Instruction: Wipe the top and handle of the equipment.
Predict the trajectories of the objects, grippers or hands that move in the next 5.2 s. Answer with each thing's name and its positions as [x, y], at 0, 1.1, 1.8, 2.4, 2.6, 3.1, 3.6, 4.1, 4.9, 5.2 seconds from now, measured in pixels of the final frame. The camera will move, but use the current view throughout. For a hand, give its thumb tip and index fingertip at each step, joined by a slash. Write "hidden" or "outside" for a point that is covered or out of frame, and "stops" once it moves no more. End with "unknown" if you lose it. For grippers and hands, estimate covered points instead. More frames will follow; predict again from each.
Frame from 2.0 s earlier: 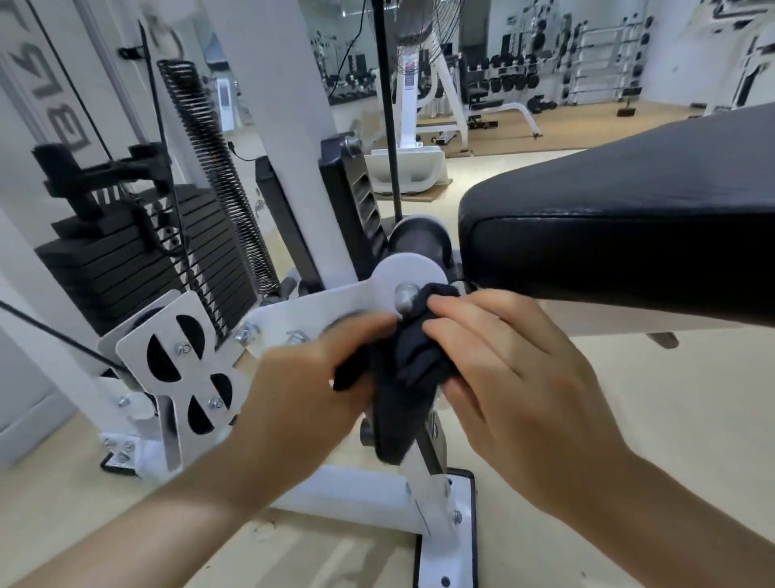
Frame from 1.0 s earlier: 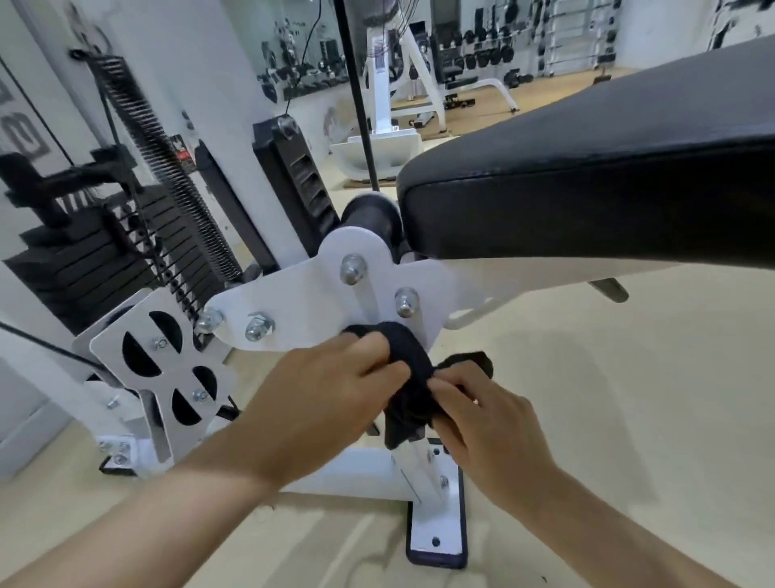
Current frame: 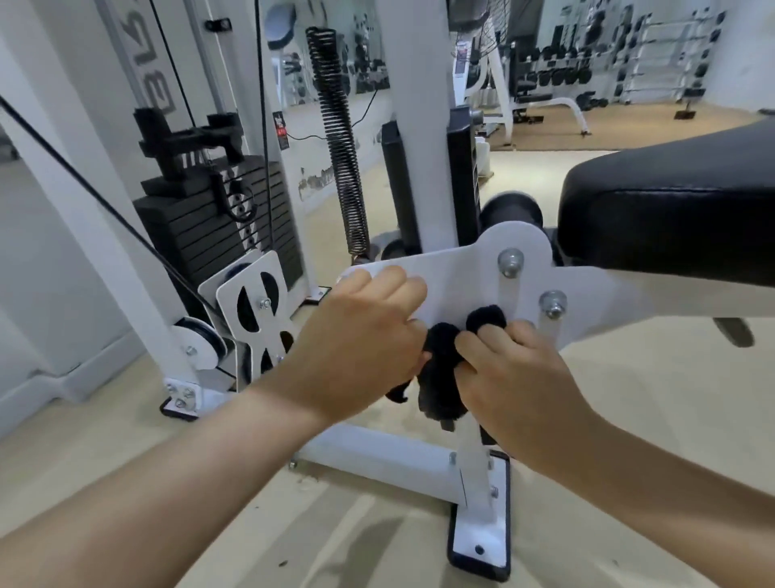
black cleaning cloth: [444, 364] [368, 362] [341, 344] [374, 331] [397, 331] [385, 295] [422, 292] [444, 150] outside outside
left hand: [409, 348]/[386, 343] [359, 291]/[352, 257] [370, 259]/[369, 235] [376, 324]/[384, 341] [386, 324]/[390, 362] [351, 255]/[360, 235] [410, 273]/[430, 255] [428, 138]/[451, 71] outside outside
right hand: [483, 343]/[482, 380] [371, 294]/[365, 285] [345, 342]/[363, 343] [388, 366]/[381, 336] [384, 361]/[389, 346] [386, 315]/[368, 267] [389, 351]/[419, 302] [391, 238]/[424, 173] outside outside

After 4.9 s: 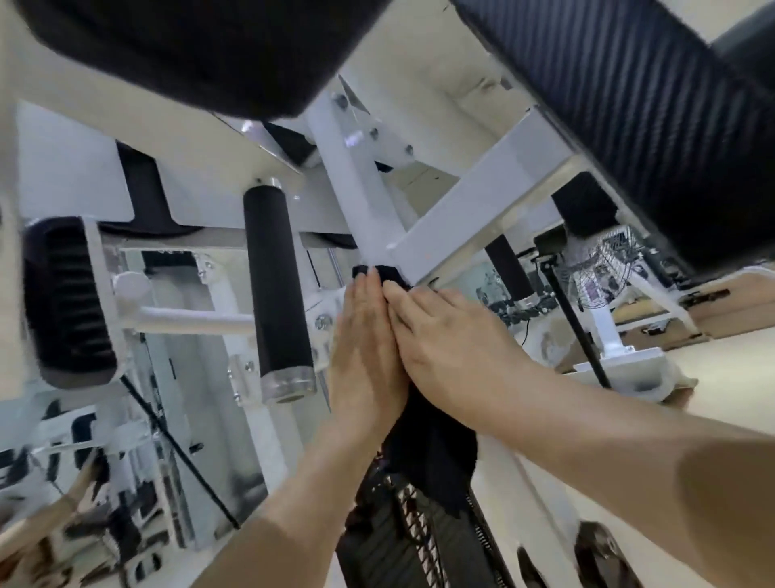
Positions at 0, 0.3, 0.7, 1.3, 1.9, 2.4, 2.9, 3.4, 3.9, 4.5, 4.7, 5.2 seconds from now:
black cleaning cloth: [424, 412] [443, 341] [479, 273] [464, 255] [441, 289] [411, 344] [366, 351] [405, 378] [439, 453] outside outside outside
left hand: [404, 321]/[371, 270] [397, 295]/[380, 237] [462, 212]/[495, 119] [439, 245]/[457, 159] [409, 272]/[422, 212] [348, 358]/[353, 308] [306, 399]/[287, 335] [397, 498]/[410, 455] [442, 557]/[437, 501] outside outside outside
right hand: [416, 350]/[408, 311] [461, 288]/[440, 239] [460, 298]/[435, 274] [485, 256]/[468, 195] [475, 332]/[441, 288] [372, 345]/[346, 282] [382, 340]/[342, 317] [416, 372]/[402, 369] [472, 466]/[441, 441] outside outside outside

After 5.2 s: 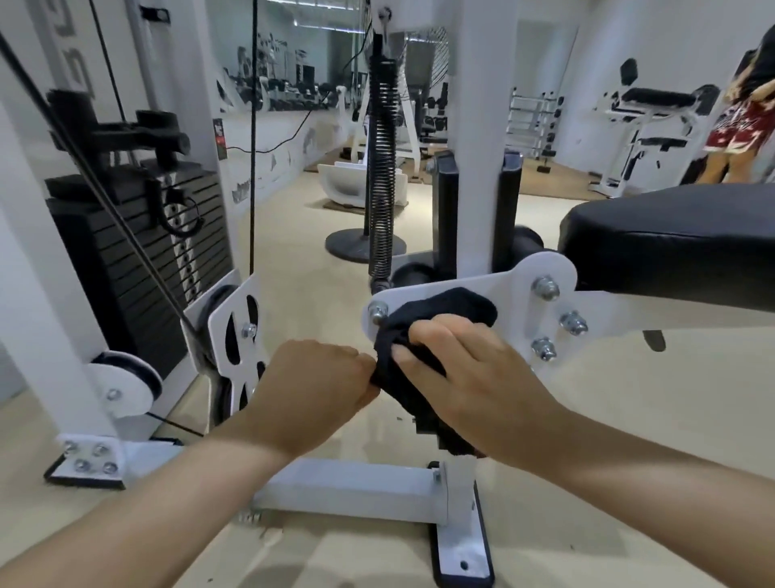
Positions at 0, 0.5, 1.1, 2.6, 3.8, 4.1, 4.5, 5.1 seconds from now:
black cleaning cloth: [426, 352] [411, 337] [481, 355] [475, 549] [504, 543] [492, 502] [476, 494] outside
left hand: [365, 382]/[338, 397] [361, 333]/[360, 352] [444, 393]/[463, 379] [454, 547]/[454, 508] outside/[477, 534] [469, 586]/[463, 531] [481, 569]/[479, 540] [466, 554]/[455, 542]
right hand: [432, 346]/[412, 336] [421, 325]/[404, 310] [486, 359]/[473, 343] [487, 570]/[466, 533] [493, 536]/[482, 510] [492, 519]/[476, 479] [507, 526]/[473, 507] [473, 573]/[447, 538]

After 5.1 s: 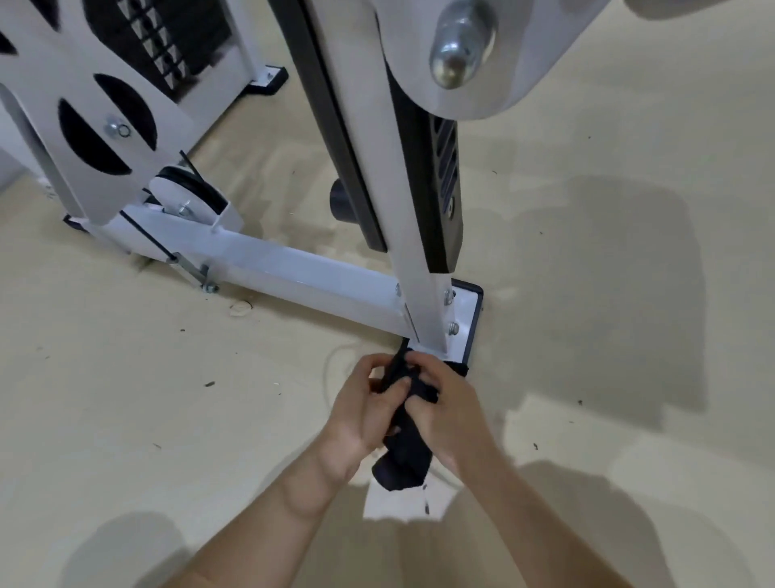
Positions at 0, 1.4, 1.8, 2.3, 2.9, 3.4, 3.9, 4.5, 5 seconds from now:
black cleaning cloth: [406, 418] [330, 310] [251, 289] [236, 304] [269, 302] [315, 283] [318, 309] [60, 362] [52, 273]
left hand: [408, 379]/[403, 363] [373, 299]/[386, 268] [237, 267]/[257, 226] [82, 339]/[103, 334] [218, 269]/[233, 226] [213, 292]/[232, 280] [172, 300]/[196, 303] [39, 324]/[58, 283] [29, 217]/[24, 209]
right hand: [412, 399]/[393, 357] [379, 375]/[373, 367] [302, 304]/[309, 282] [221, 289]/[236, 215] [243, 264]/[256, 239] [260, 291]/[273, 237] [347, 302]/[325, 244] [74, 306]/[34, 274] [59, 266]/[40, 265]

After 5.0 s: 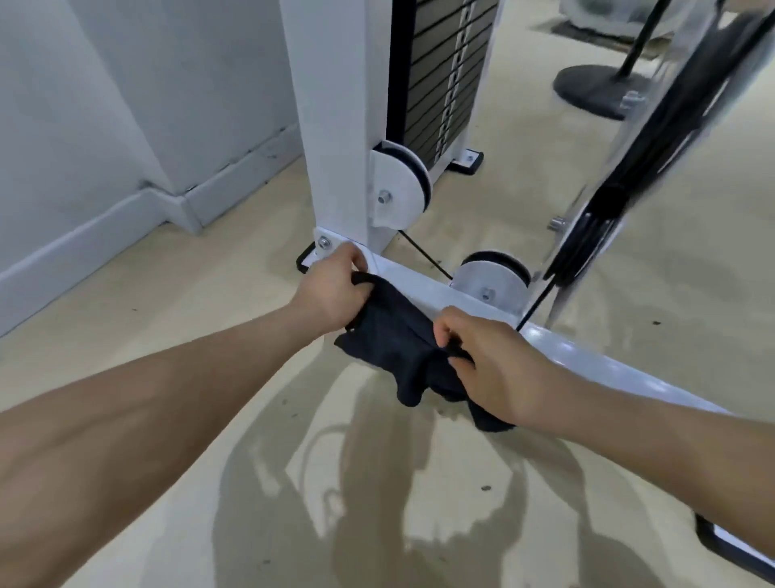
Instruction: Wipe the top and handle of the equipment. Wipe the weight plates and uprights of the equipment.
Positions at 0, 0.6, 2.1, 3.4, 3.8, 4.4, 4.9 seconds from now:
black cleaning cloth: [406, 346] [405, 299] [457, 262] [505, 269] [504, 286] [397, 285] [407, 235]
left hand: [365, 277]/[363, 268] [410, 319]/[408, 272] [484, 288]/[481, 282] [509, 260]/[521, 251] [500, 282]/[516, 251] [365, 308]/[380, 265] [390, 243]/[388, 222]
right hand: [450, 349]/[436, 344] [430, 356]/[441, 318] [506, 379]/[507, 357] [493, 378]/[515, 329] [485, 391]/[509, 347] [417, 369]/[420, 316] [393, 250]/[404, 227]

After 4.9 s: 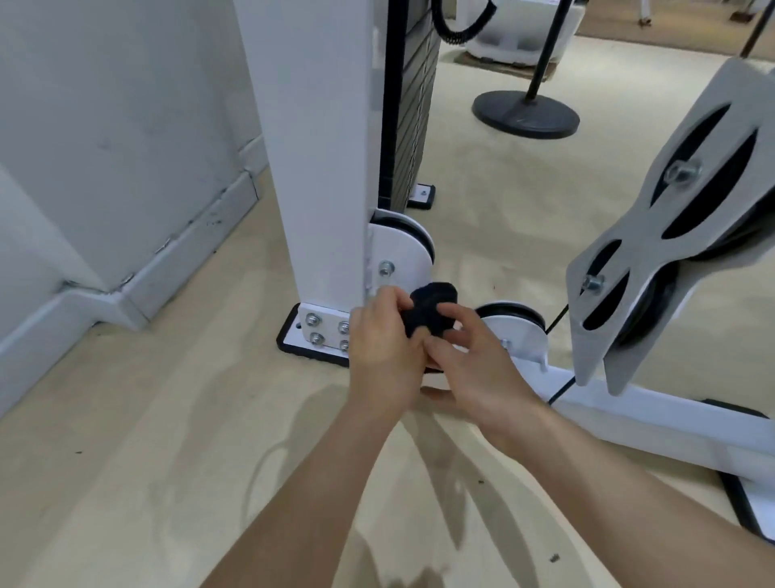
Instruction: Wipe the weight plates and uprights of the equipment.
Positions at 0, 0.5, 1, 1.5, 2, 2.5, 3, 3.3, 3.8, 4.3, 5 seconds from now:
black cleaning cloth: [430, 310] [378, 253] [367, 286] [392, 256] [398, 253] [411, 230] [416, 293] [367, 276] [383, 307] [408, 248] [524, 419]
left hand: [409, 320]/[404, 299] [365, 245]/[364, 233] [358, 266]/[354, 269] [369, 246]/[372, 240] [369, 271]/[383, 228] [387, 297]/[398, 240] [398, 328]/[412, 287] [353, 281]/[355, 277] [371, 294]/[378, 287] [393, 233]/[392, 204] [512, 308]/[537, 276]
right hand: [422, 332]/[423, 302] [400, 257]/[397, 268] [387, 293]/[371, 279] [401, 278]/[399, 210] [376, 258]/[384, 236] [424, 256]/[391, 213] [408, 321]/[397, 319] [388, 259]/[375, 238] [397, 322]/[381, 288] [416, 242]/[415, 236] [609, 317]/[578, 328]

